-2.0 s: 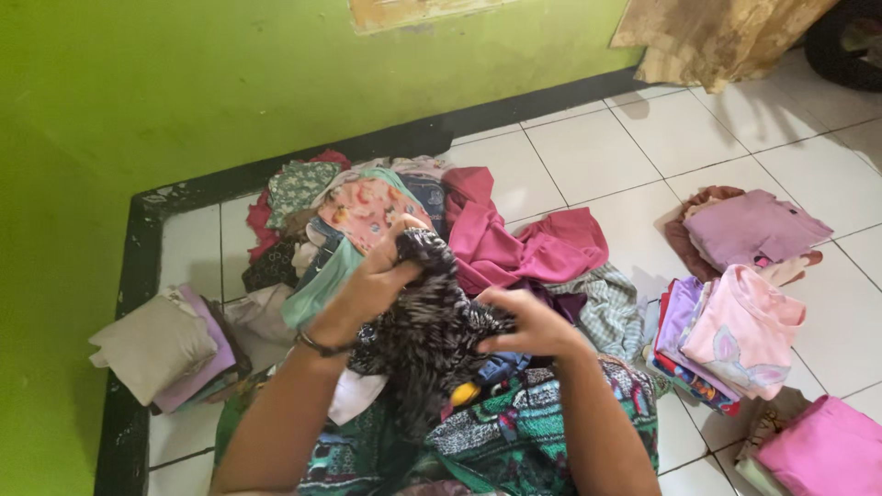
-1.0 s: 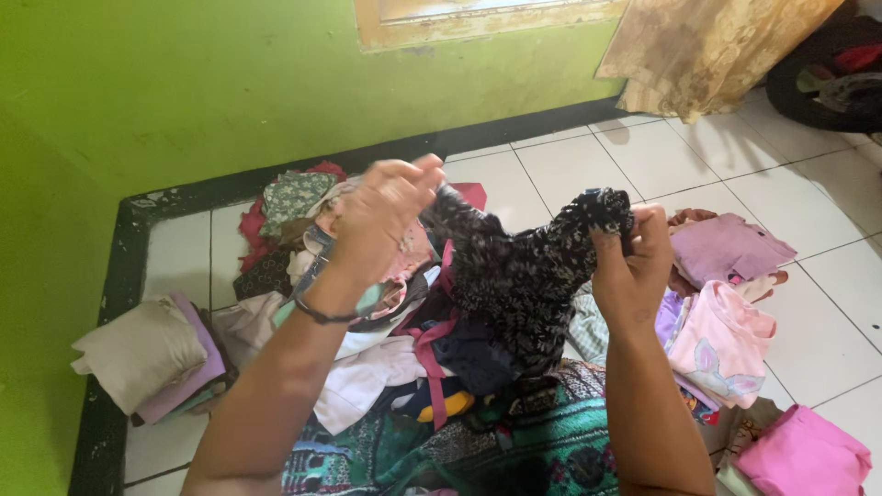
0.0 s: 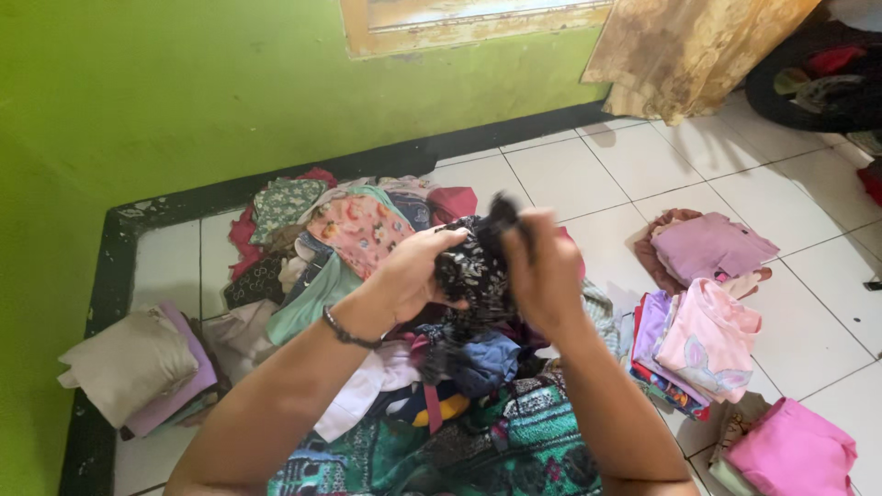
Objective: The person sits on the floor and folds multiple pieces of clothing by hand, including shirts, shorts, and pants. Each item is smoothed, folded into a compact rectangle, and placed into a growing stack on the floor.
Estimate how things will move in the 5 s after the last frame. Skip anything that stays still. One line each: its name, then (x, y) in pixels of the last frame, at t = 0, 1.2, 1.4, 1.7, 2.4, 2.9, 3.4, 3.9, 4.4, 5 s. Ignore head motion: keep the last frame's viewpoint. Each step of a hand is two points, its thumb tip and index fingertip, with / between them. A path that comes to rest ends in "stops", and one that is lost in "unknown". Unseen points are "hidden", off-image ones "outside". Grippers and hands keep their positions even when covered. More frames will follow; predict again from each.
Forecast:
black floral pants: (471, 276) (455, 359) (446, 360) (451, 333) (447, 319) (595, 353) (752, 306) (734, 328) (725, 321) (850, 320)
folded light pink shirt bundle: (711, 338) (711, 338) (711, 338) (711, 338) (711, 338) (711, 338) (711, 338) (711, 338) (684, 322) (785, 347)
left hand: (458, 232)/(477, 244) (434, 419)/(464, 385) (428, 444)/(441, 412) (434, 383)/(433, 359) (426, 343)/(413, 316) (413, 362)/(415, 348) (437, 368)/(439, 354) (450, 382)/(450, 363) (463, 389)/(463, 365) (454, 386)/(451, 376)
right hand: (506, 234)/(523, 219) (525, 434)/(498, 421) (480, 404)/(467, 396) (469, 300)/(465, 292) (440, 376)/(434, 338) (649, 323)/(636, 325) (735, 353)/(734, 321) (673, 375)/(707, 337) (680, 368)/(688, 330) (817, 353)/(826, 353)

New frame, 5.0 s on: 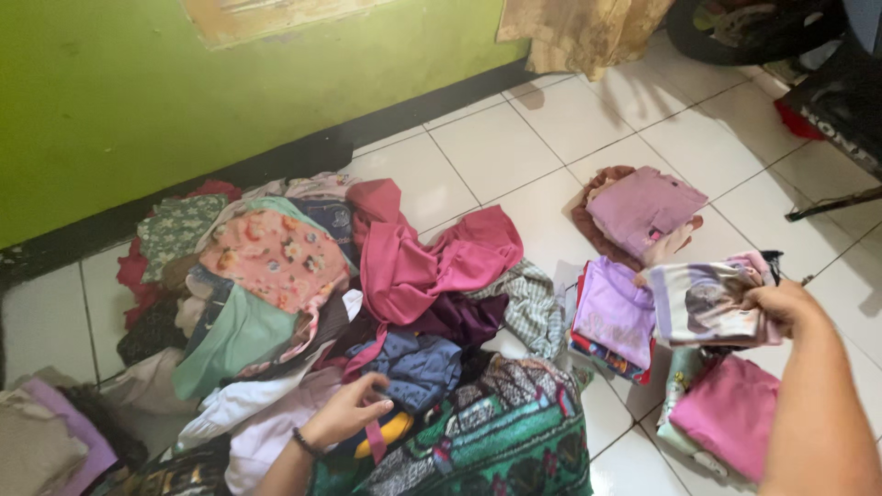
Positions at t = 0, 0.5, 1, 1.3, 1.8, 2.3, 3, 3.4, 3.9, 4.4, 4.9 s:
black floral pants: (766, 265) (634, 147) (559, 195) (556, 186) (545, 200) (545, 210) stops
folded light pink shirt bundle: (710, 302) (603, 200) (522, 207) (538, 242) stops
peach cartoon-print pants: (273, 259) (273, 259) (273, 259) (273, 259) (273, 259) (273, 259) (282, 259) (307, 336) (378, 317) (371, 336) (419, 292)
magenta pink dress: (423, 255) (423, 255) (423, 255) (423, 255) (423, 255) (424, 238) (311, 274) stops
left hand: (389, 406)/(387, 394) (416, 417)/(427, 404) (409, 416)/(419, 406) (407, 416)/(419, 407) (409, 410)/(422, 402) (417, 417)/(424, 412) (407, 407)/(398, 416) (255, 389)/(293, 364) (272, 355)/(279, 350) (350, 411)/(330, 371) (330, 354)/(330, 352)
right hand: (739, 301)/(747, 298) (634, 190)/(628, 182) (522, 246)/(533, 216) (536, 206)/(552, 193) (532, 205)/(557, 191) (419, 263)/(425, 251) (321, 315)/(321, 305) (335, 334)/(323, 339) (427, 269)/(444, 236) (346, 336)/(353, 327) (486, 227)/(529, 200)

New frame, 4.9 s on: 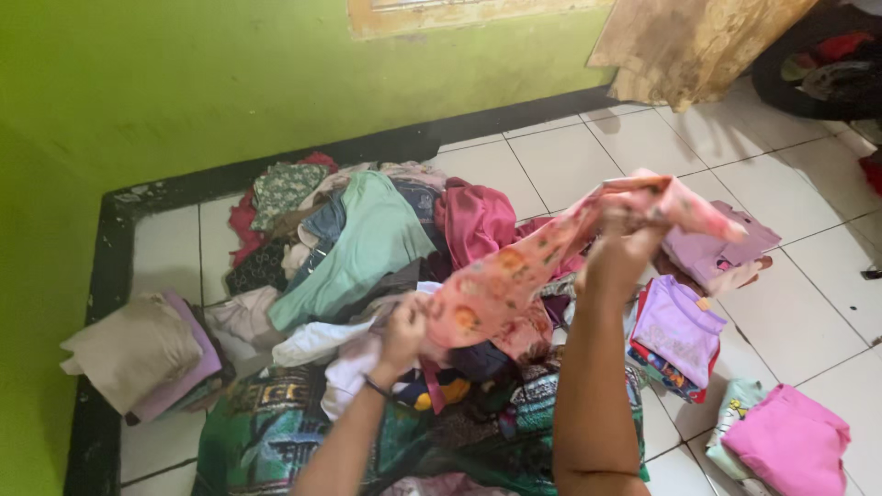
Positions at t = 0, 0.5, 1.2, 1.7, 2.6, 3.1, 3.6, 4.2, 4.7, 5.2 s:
peach cartoon-print pants: (517, 269) (456, 285) (465, 177) (511, 204) (438, 333) (436, 272) (466, 301) (486, 296) (515, 302) (515, 271)
left hand: (429, 310)/(429, 309) (442, 297)/(430, 270) (465, 99)/(490, 95) (457, 261)/(457, 242) (374, 348)/(392, 337) (401, 295)/(399, 290) (433, 268)/(431, 237) (448, 312)/(437, 308) (525, 253)/(521, 259) (493, 303)/(486, 292)
right hand: (610, 207)/(647, 191) (460, 250)/(457, 244) (487, 114)/(505, 87) (540, 101)/(549, 77) (500, 355)/(490, 352) (461, 296)/(454, 291) (513, 252)/(517, 240) (540, 264)/(528, 245) (539, 249)/(535, 242) (574, 295)/(567, 286)

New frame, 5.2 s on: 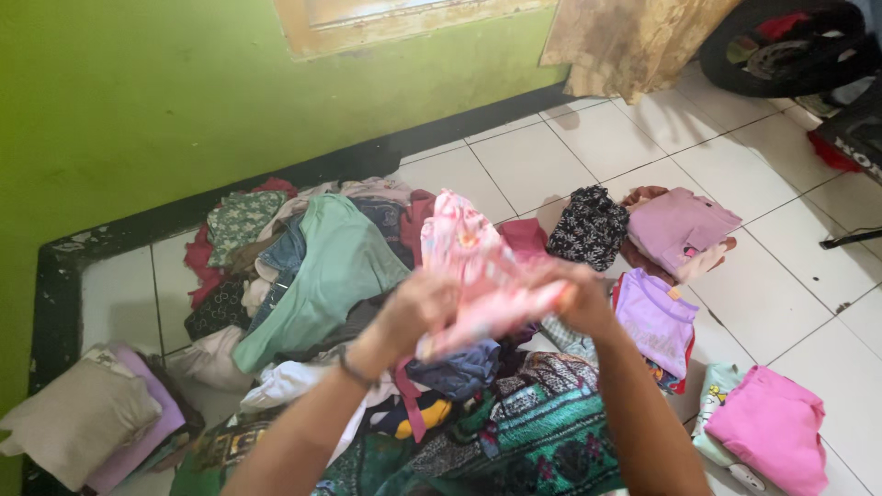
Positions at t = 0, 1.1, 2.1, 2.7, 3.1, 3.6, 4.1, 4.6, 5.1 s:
peach cartoon-print pants: (475, 282) (440, 327) (342, 352) (17, 392) (37, 399) (14, 408) (27, 427) (41, 414) (41, 414)
dark brown ribbed garment: (356, 324) (356, 324) (356, 324) (356, 324) (356, 324) (356, 324) (356, 324) (353, 305) (363, 320)
left hand: (456, 318)/(448, 307) (423, 336)/(402, 338) (305, 361)/(337, 341) (34, 405)/(34, 380) (60, 409)/(52, 389) (147, 368)/(65, 372) (153, 399)/(70, 362) (307, 344)/(288, 311) (401, 280)/(390, 263)
right hand: (537, 301)/(530, 291) (458, 318)/(457, 318) (453, 300)/(446, 302) (463, 289)/(460, 291) (465, 288)/(462, 289) (466, 290)/(463, 290) (461, 298)/(461, 297) (379, 336)/(376, 315) (400, 288)/(416, 244)

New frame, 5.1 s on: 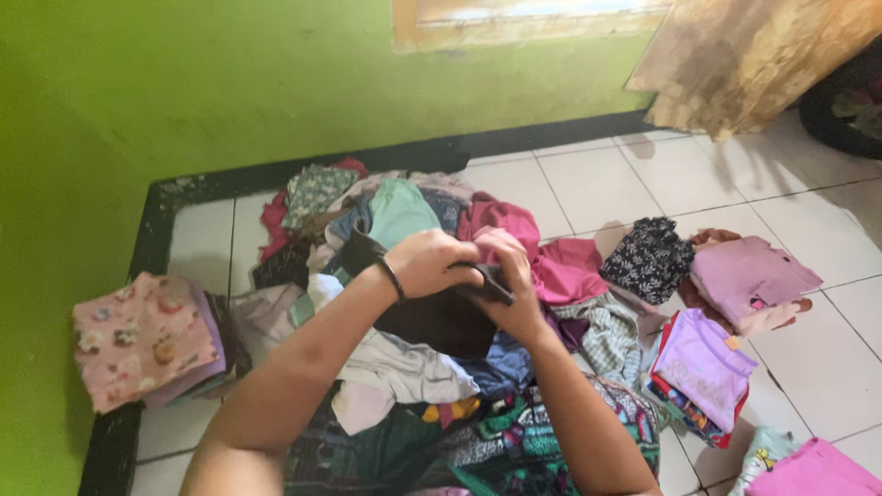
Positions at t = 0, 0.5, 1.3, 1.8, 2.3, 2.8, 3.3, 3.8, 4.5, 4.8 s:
dark brown ribbed garment: (434, 310) (474, 255) (464, 349) (470, 298) (468, 324) (482, 325) (501, 318) (464, 332) (467, 318) (481, 308)
left hand: (468, 282)/(460, 265) (371, 270)/(374, 256) (388, 366)/(389, 351) (400, 266)/(404, 258) (401, 363)/(409, 354) (437, 363)/(438, 345) (462, 314)/(468, 300) (434, 391)/(436, 356) (431, 334)/(419, 325) (415, 312)/(397, 296)
right hand: (468, 289)/(491, 250) (575, 267)/(564, 259) (567, 347)/(557, 339) (538, 242)/(534, 235) (544, 341)/(534, 334) (440, 363)/(434, 340) (537, 327)/(528, 319) (488, 354)/(480, 350) (446, 367)/(437, 323) (495, 321)/(496, 320)

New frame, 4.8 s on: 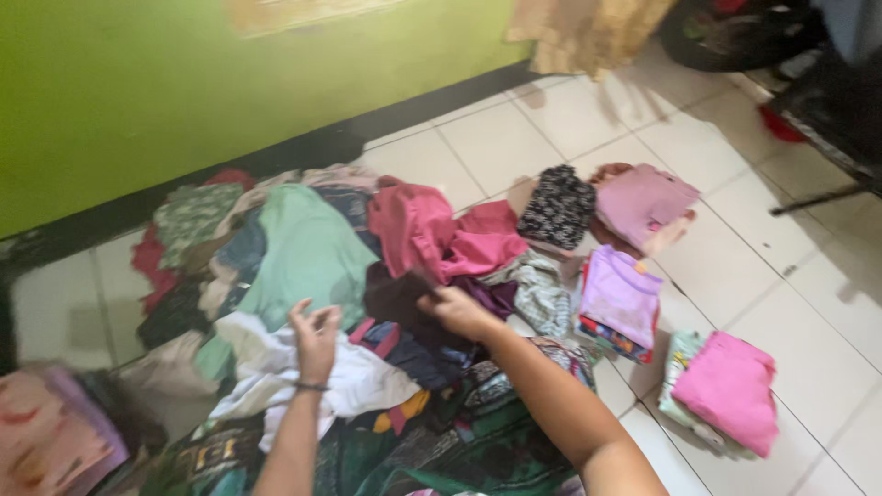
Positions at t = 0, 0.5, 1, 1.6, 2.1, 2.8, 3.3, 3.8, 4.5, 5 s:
dark brown ribbed garment: (402, 299) (647, 290) (631, 296) (623, 301) stops
magenta pink dress: (441, 234) (441, 234) (441, 234) (441, 232) (391, 323) (377, 370) (383, 363) (392, 339) (378, 342) (378, 363)
left hand: (337, 315)/(314, 303) (351, 355)/(335, 337) (359, 362)/(347, 343) (367, 365)/(359, 350) (339, 343)/(340, 331) (279, 481)/(297, 466) (353, 300)/(324, 294) (260, 306)/(271, 299) (144, 300)/(138, 304) (354, 260)/(372, 255)
right hand: (424, 305)/(425, 302) (674, 272)/(659, 273) (608, 288)/(640, 273) (435, 282)/(444, 253) (373, 435)/(363, 431) (451, 362)/(443, 355) (395, 309)/(404, 286) (483, 251)/(466, 248) (556, 229)/(555, 227) (399, 254)/(386, 227)

